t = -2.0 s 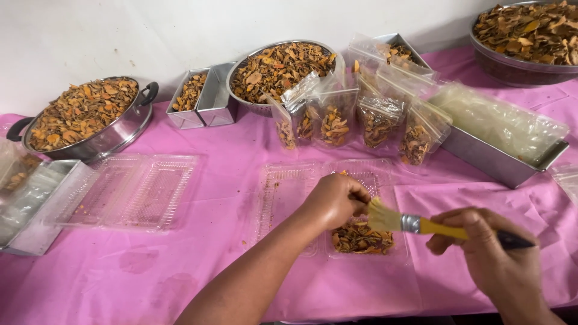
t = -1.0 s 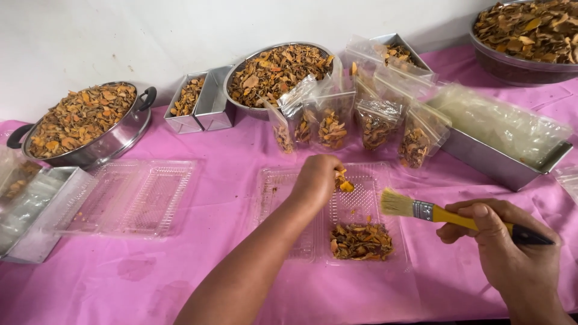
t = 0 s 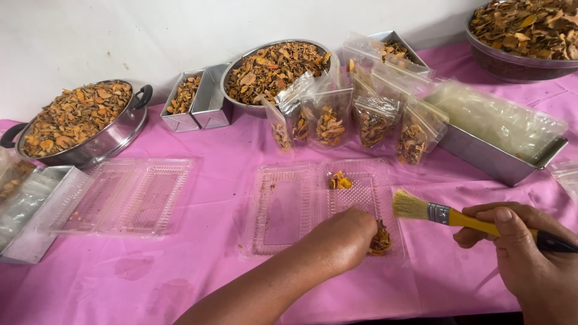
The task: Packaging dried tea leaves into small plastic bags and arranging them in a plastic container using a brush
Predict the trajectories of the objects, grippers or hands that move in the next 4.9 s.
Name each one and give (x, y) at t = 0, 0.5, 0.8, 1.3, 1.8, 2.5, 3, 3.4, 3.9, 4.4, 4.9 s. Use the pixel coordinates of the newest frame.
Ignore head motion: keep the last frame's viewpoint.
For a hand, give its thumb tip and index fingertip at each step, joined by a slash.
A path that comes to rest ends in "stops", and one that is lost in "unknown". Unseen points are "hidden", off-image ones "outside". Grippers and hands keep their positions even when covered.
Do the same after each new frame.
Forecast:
yellow-handled paintbrush: (471, 222) (449, 254) (471, 210) (460, 225) (462, 231) (463, 233) (428, 243) (430, 219) (418, 230) (439, 225) (460, 226)
round dried orange slice: hidden (360, 209) (367, 224) hidden hidden hidden hidden hidden hidden hidden hidden
pinch of dried tea leaves: hidden hidden hidden hidden hidden (361, 219) (349, 215) (348, 223) (341, 208) (338, 171) hidden
left hand: (344, 246)/(352, 254) (353, 212)/(358, 208) (357, 222)/(364, 216) (337, 181)/(342, 185) (328, 236)/(341, 243) (351, 226)/(364, 218) (358, 222)/(362, 213) (349, 223)/(360, 203) (337, 219)/(355, 187) (340, 175)/(341, 159) (335, 179)/(345, 182)
right hand: (501, 210)/(475, 214) (468, 245)/(439, 242) (498, 205)/(469, 205) (481, 207)/(458, 214) (486, 215)/(460, 217) (497, 226)/(469, 227) (446, 230)/(426, 230) (442, 213)/(426, 215) (436, 221)/(421, 219) (451, 219)/(435, 218) (484, 212)/(460, 217)

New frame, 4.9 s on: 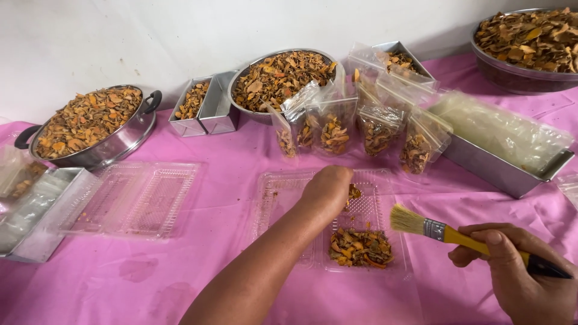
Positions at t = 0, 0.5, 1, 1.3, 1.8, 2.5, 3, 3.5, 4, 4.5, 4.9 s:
yellow-handled paintbrush: (466, 241) (473, 246) (470, 248) (471, 248) (462, 257) (453, 249) (431, 253) (438, 256) (446, 242) (429, 250) (442, 235)
pinch of dried tea leaves: hidden hidden hidden hidden (360, 232) (358, 231) (354, 230) (352, 234) (353, 231) (353, 229) (344, 199)
left hand: (339, 189)/(349, 192) (344, 248)/(355, 256) (337, 252)/(348, 256) (337, 253)/(346, 257) (360, 236)/(366, 229) (359, 236)/(360, 227) (352, 230)/(364, 225) (345, 232)/(356, 196) (341, 232)/(356, 190) (352, 226)/(356, 196) (342, 194)/(346, 173)
right hand: (490, 228)/(466, 232) (501, 235)/(472, 234) (495, 236)/(467, 235) (496, 235)/(465, 236) (488, 252)/(458, 249) (474, 242)/(447, 243) (446, 238)/(425, 243) (450, 238)/(431, 242) (458, 233)/(437, 234) (441, 233)/(420, 239) (456, 223)/(436, 224)

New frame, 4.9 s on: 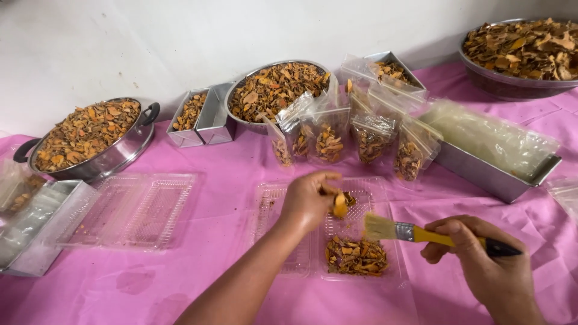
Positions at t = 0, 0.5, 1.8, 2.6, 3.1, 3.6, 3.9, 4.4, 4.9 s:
yellow-handled paintbrush: (435, 237) (462, 239) (434, 269) (416, 252) (419, 247) (425, 243) (421, 242) (464, 236) (459, 229)
pinch of dried tea leaves: hidden hidden (356, 232) (349, 226) (348, 224) (348, 226) (346, 219) (344, 184) (343, 192)
left hand: (338, 199)/(341, 178) (345, 191)/(351, 186) (356, 238)/(361, 216) (350, 228)/(350, 204) (347, 227)/(347, 206) (348, 231)/(348, 208) (347, 226)/(345, 203) (339, 183)/(349, 162) (343, 187)/(343, 161)
right hand: (448, 225)/(429, 227) (478, 222)/(461, 230) (449, 256)/(427, 254) (418, 254)/(411, 246) (423, 243)/(417, 239) (426, 240)/(418, 237) (423, 243)/(416, 236) (471, 235)/(468, 231) (462, 225)/(458, 221)

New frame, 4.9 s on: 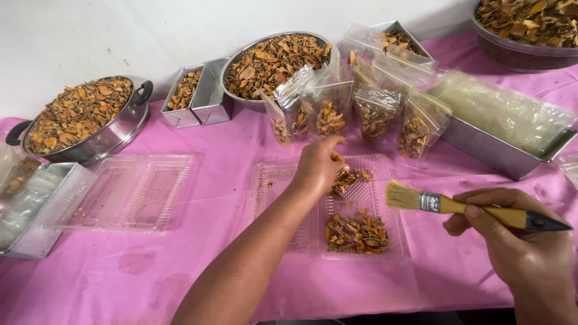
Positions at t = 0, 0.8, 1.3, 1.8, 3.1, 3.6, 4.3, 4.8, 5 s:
yellow-handled paintbrush: (465, 209) (437, 187) (461, 191) (433, 207) (381, 190) (366, 223) (377, 225) (366, 223) (374, 231)
left hand: (344, 167)/(344, 139) (347, 186)/(343, 156) (345, 171)/(360, 165) (342, 223)/(366, 220) (327, 268)/(338, 251) (331, 265)/(339, 254) (328, 268)/(340, 255) stops
right hand: (468, 205)/(465, 200) (434, 193)/(436, 189) (462, 193)/(463, 190) (433, 210)/(431, 204) (375, 204)/(371, 193) (368, 235)/(354, 233) (384, 240)/(357, 215) (380, 235)/(348, 195) (381, 242)/(348, 202)

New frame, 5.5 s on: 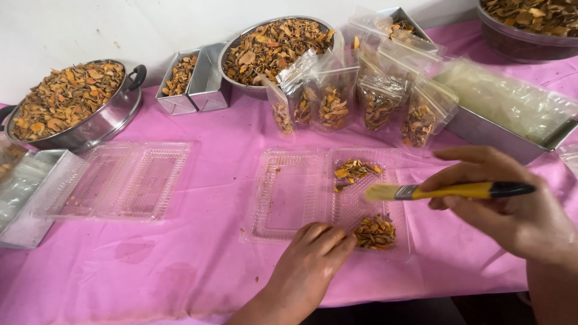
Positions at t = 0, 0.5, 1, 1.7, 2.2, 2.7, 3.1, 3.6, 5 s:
yellow-handled paintbrush: (438, 191) (465, 190) (464, 193) (469, 196) (464, 197) (467, 202) (451, 217) (458, 213) (452, 194)
left hand: (342, 255)/(355, 240) (366, 238)/(383, 240) (364, 228)/(369, 231) (361, 224)/(354, 230) (338, 230)/(350, 237) (347, 222)/(355, 228) (364, 201)/(369, 198) (353, 200)/(357, 195) (357, 172)/(360, 176)
right hand: (446, 202)/(435, 157) (479, 198)/(470, 161) (477, 199)/(468, 163) (482, 201)/(473, 171) (476, 205)/(465, 177) (478, 209)/(468, 184) (470, 216)/(447, 214) (471, 210)/(451, 208) (458, 195)/(449, 189)

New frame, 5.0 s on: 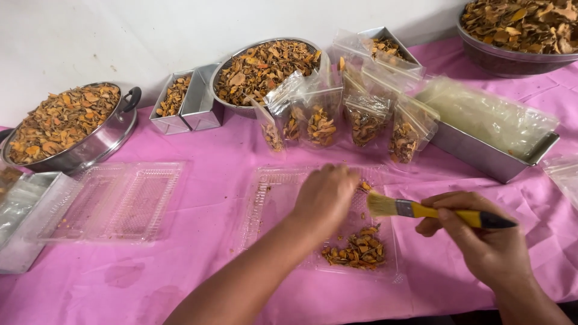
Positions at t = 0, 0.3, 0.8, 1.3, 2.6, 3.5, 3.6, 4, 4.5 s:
yellow-handled paintbrush: (434, 213) (411, 229) (378, 223) (366, 245) (454, 236) (473, 235) (473, 234) (453, 230) (435, 249)
left hand: (343, 190)/(346, 194) (345, 285)/(348, 286) (333, 291)/(344, 277) (318, 280)/(330, 271) (342, 248)/(360, 235) (352, 269)/(350, 260) (346, 267)/(346, 264) (359, 241)/(365, 228) (350, 241)/(355, 223)
right hand: (440, 214)/(432, 208) (415, 231)/(400, 221) (380, 233)/(370, 222) (368, 240)/(360, 237) (477, 234)/(460, 225) (493, 232)/(478, 225) (494, 231)/(479, 225) (472, 232)/(459, 222) (448, 248)/(435, 243)

